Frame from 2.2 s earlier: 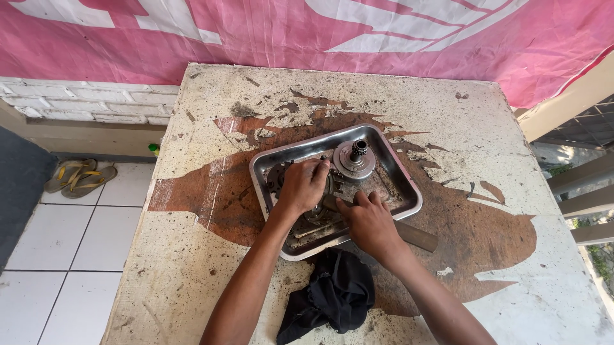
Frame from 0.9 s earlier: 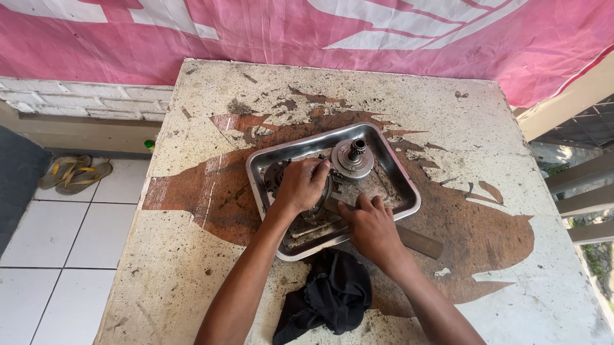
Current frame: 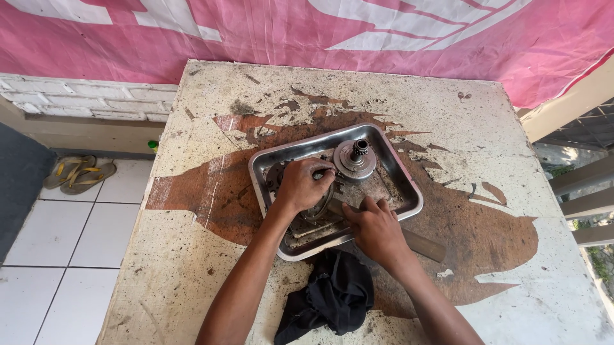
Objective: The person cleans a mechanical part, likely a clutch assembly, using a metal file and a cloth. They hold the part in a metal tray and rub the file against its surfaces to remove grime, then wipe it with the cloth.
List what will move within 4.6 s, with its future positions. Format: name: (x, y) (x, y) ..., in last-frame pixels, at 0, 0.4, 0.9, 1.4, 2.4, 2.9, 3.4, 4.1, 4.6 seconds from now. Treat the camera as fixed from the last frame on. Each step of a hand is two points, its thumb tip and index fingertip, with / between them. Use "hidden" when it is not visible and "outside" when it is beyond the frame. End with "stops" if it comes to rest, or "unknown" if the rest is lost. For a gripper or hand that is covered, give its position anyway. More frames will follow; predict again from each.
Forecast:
flat metal file: (390, 230) (393, 225) (390, 224) (388, 223) (387, 224) (400, 222) (394, 223) stops
left hand: (328, 172)/(335, 168) (331, 176)/(337, 171) (330, 176)/(336, 171) (338, 180)/(343, 175) (334, 177)/(339, 172) (334, 177)/(340, 171) (332, 177)/(336, 173) (341, 182)/(342, 177) (342, 182)/(343, 177)
right hand: (351, 223)/(342, 212) (352, 221)/(343, 214) (350, 219)/(340, 212) (346, 219)/(340, 215) (346, 220)/(338, 212) (358, 220)/(349, 217) (351, 243)/(346, 218) (338, 250)/(341, 222) (334, 253)/(337, 221)

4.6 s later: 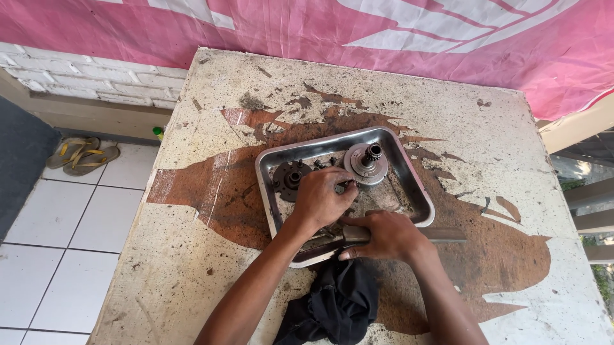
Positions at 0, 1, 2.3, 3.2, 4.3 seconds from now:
flat metal file: (403, 234) (410, 235) (422, 230) (380, 253) (411, 230)
round metal clutch housing: (329, 209) (331, 208) (342, 204) (336, 203) (337, 202)
right hand: (340, 259)/(344, 224) (346, 256)/(349, 226) (371, 232)/(382, 219) (339, 274)/(333, 271) (352, 261)/(348, 219)

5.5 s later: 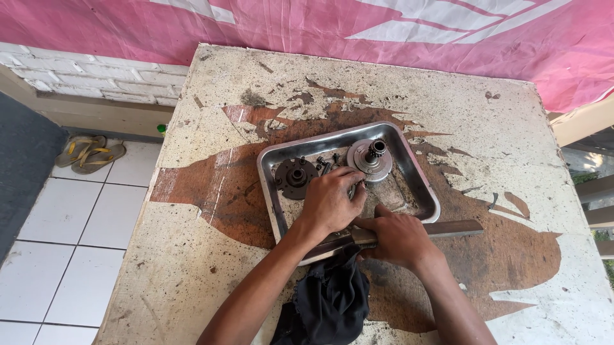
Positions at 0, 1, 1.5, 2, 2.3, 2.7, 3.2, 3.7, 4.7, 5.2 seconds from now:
flat metal file: (414, 232) (374, 253) (412, 241) (425, 215) (419, 215) (419, 214) (414, 231) (418, 230) (398, 224) (407, 227)
round metal clutch housing: (342, 204) (337, 201) (340, 199) (340, 196) (348, 197) (347, 196) (348, 198) (346, 199) (331, 193) (336, 194)
left hand: (362, 187)/(364, 178) (356, 185)/(357, 174) (361, 179)/(356, 166) (352, 188)/(353, 167) (361, 201)/(369, 173) (359, 192)/(370, 172) (361, 195)/(371, 175) (359, 194)/(370, 173) (349, 172)/(348, 168) (358, 177)/(355, 168)
right hand: (363, 255)/(354, 225) (333, 272)/(335, 269) (367, 231)/(382, 218) (381, 216)/(376, 194) (377, 216)/(370, 199) (371, 210)/(369, 205) (369, 225)/(367, 226) (372, 218)/(367, 210) (354, 215)/(346, 205) (365, 218)/(356, 206)

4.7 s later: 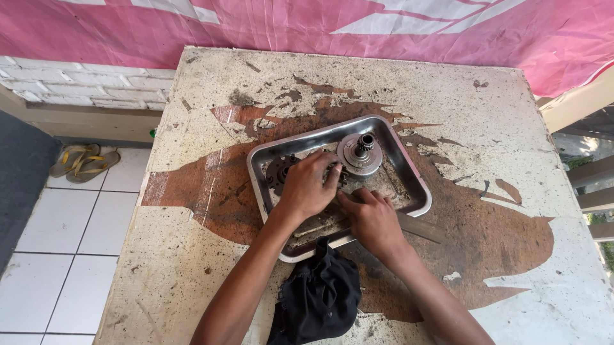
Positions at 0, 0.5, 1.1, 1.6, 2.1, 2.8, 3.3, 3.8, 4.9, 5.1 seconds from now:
flat metal file: (390, 217) (398, 220) (409, 215) (394, 216) (389, 221) (387, 227) (393, 221) (394, 216) stops
right hand: (346, 209)/(338, 201) (357, 212)/(347, 201) (365, 207)/(358, 198) (353, 206)/(342, 193) (348, 208)/(341, 194) (346, 215)/(334, 205) (351, 213)/(346, 215) (351, 209)/(344, 195) (343, 206)/(341, 197) (344, 202)/(341, 192)

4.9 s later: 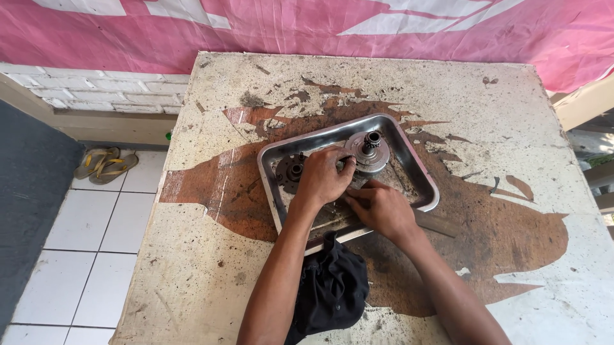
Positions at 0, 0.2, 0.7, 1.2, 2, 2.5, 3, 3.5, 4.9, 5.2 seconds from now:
left hand: (352, 161)/(355, 157) (347, 162)/(350, 157) (349, 162)/(352, 158) (345, 163)/(349, 158) (361, 173)/(365, 167) (350, 165)/(355, 159) (351, 163)/(357, 158) (352, 163)/(358, 158) (347, 161)/(355, 157) (345, 161)/(353, 157)

